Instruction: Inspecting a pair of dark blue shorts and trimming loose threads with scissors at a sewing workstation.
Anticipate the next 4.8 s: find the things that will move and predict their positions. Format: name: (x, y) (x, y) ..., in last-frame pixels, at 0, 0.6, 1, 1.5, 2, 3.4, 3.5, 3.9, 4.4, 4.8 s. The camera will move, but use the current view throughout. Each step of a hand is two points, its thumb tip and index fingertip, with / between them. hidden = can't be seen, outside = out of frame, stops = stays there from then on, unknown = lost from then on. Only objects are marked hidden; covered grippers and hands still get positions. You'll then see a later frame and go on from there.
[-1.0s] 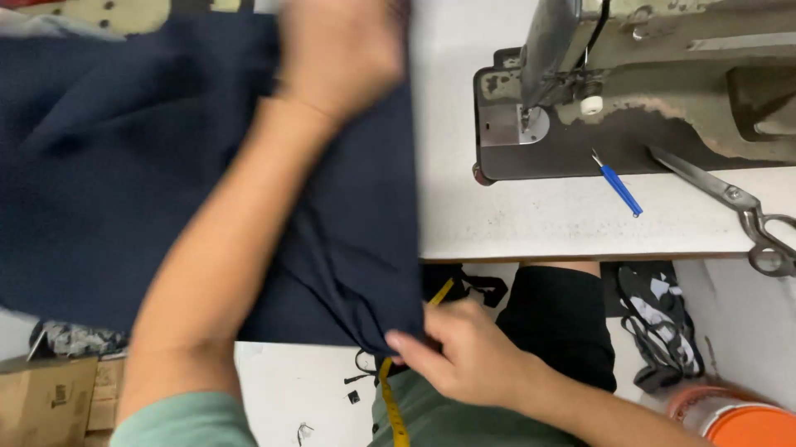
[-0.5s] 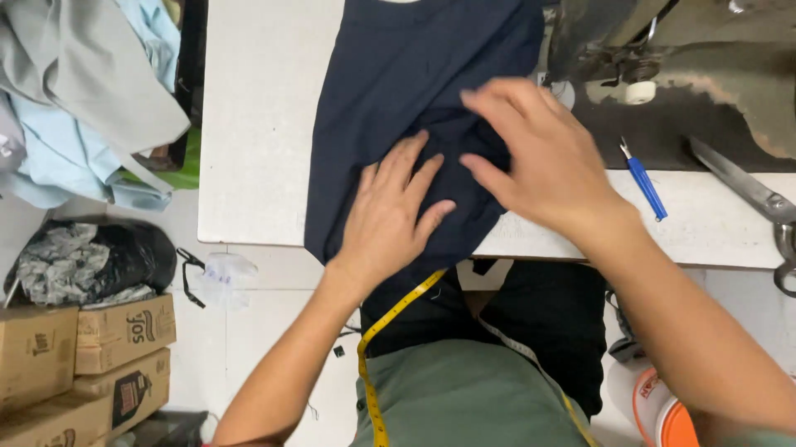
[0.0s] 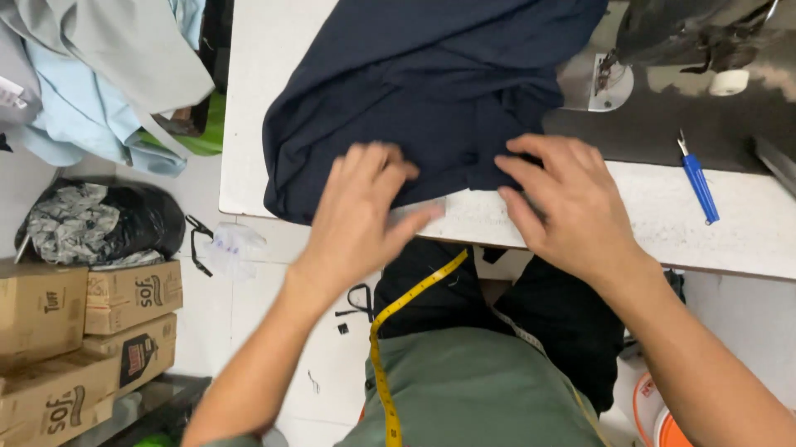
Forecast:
dark blue shorts: (423, 81) (437, 82) (418, 79) (410, 80) (418, 92) (435, 112) stops
left hand: (431, 194)/(412, 174) (409, 180)/(399, 176) (340, 212)/(327, 115) (483, 158)/(481, 164) (498, 193)/(500, 154) (481, 209)/(489, 197) (479, 203)/(486, 189) (476, 203)/(496, 201) (488, 190)/(493, 192) (500, 204)/(502, 209)
right hand: (508, 184)/(502, 160) (528, 210)/(524, 184) (528, 224)/(522, 186) (549, 128)/(544, 132) (530, 192)/(497, 142) (517, 213)/(512, 165) (520, 204)/(517, 166) (531, 198)/(513, 192) (547, 215)/(520, 191) (543, 178)/(514, 176)

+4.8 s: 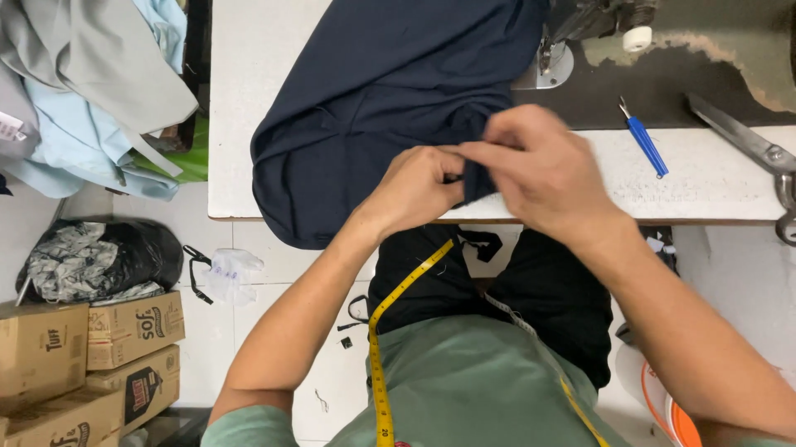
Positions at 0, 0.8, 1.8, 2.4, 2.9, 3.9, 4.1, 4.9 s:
dark blue shorts: (392, 99) (419, 74) (410, 100) (415, 139) (401, 136) (391, 132) (386, 131) (396, 134)
left hand: (468, 180)/(471, 185) (501, 171)/(516, 152) (525, 56)/(516, 55) (487, 183)/(482, 143) (493, 133)/(496, 112) (468, 120)/(458, 93) (512, 91)/(498, 67) (505, 75)/(497, 78)
right hand: (497, 144)/(471, 145) (476, 223)/(486, 174) (550, 141)/(550, 95) (495, 251)/(494, 241) (521, 186)/(533, 144) (508, 170)/(530, 113) (508, 171)/(529, 112) (496, 169)/(518, 116)

